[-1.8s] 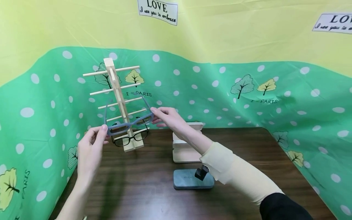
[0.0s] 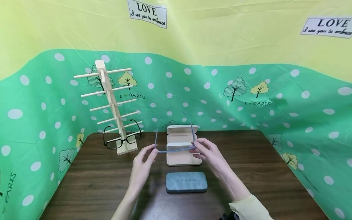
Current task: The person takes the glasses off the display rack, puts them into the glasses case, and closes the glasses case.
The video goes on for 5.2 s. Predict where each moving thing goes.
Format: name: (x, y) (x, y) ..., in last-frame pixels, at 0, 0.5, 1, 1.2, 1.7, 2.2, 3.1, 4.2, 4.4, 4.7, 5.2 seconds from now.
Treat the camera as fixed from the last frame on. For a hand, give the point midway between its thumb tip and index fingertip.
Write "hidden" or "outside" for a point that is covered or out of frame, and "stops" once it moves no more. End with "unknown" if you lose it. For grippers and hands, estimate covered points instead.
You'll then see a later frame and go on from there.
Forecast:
blue-framed sunglasses: (175, 150) (182, 154) (182, 157) (181, 158) (183, 162) stops
left hand: (161, 148) (166, 148) (167, 151) (168, 153) (171, 157) (171, 158) stops
right hand: (198, 144) (203, 149) (203, 151) (204, 153) (205, 156) (205, 154) (205, 152) (204, 154) (203, 157) stops

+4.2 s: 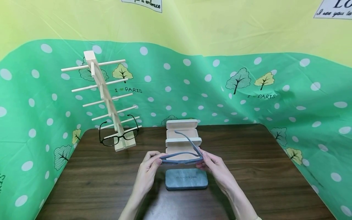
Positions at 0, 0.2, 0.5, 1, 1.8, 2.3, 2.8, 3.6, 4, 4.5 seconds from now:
blue-framed sunglasses: (181, 161) (181, 161) (182, 161) (183, 162) (183, 163) (182, 162) (182, 158) (183, 154) (183, 152) (184, 150)
left hand: (169, 158) (169, 158) (169, 158) (170, 159) (170, 160) (170, 159) (170, 154) (173, 152) (174, 151) (175, 149)

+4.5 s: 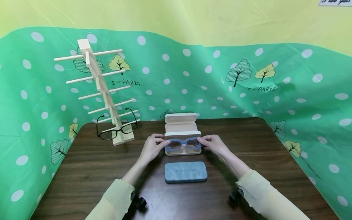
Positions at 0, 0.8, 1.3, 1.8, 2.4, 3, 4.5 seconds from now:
left hand: (174, 144) (173, 145) (173, 145) (173, 144) (174, 143) (170, 142) (171, 132)

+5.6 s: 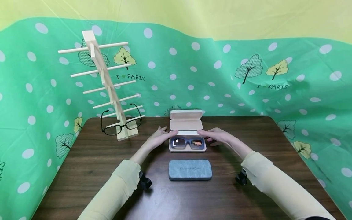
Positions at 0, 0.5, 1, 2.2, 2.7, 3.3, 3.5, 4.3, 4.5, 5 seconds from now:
left hand: (180, 134) (179, 135) (180, 136) (179, 137) (179, 138) (179, 138) (178, 138) (178, 139) (178, 140) (178, 142)
right hand: (205, 134) (206, 135) (206, 136) (206, 139) (206, 140) (206, 140) (206, 140) (206, 140) stops

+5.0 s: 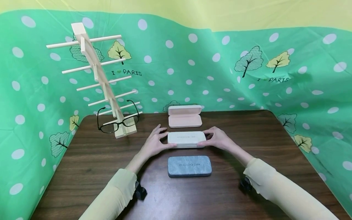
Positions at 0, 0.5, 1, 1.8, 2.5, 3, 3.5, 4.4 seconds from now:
white glasses case: (186, 139) (186, 142) (185, 144) (180, 150) stops
left hand: (177, 139) (177, 141) (177, 142) (159, 142) (137, 144) (122, 144) (107, 141) (106, 131)
right hand: (205, 139) (205, 141) (205, 141) (196, 125) (175, 121) (163, 118) (151, 115) (142, 117)

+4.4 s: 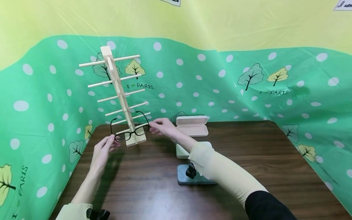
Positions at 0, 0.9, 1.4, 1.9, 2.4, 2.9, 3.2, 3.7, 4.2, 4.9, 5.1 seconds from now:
black-framed glasses: (132, 133) (133, 135) (138, 140) (151, 146) (165, 145) (175, 144) (182, 145) (190, 146) (192, 150) stops
left hand: (121, 138) (121, 139) (127, 145) (140, 152) (155, 149) (163, 141) (167, 138) (174, 139) (177, 142) (180, 145) (181, 146)
right hand: (154, 125) (153, 126) (157, 128) (169, 132) (186, 135) (199, 137) (205, 139) (214, 138) stops

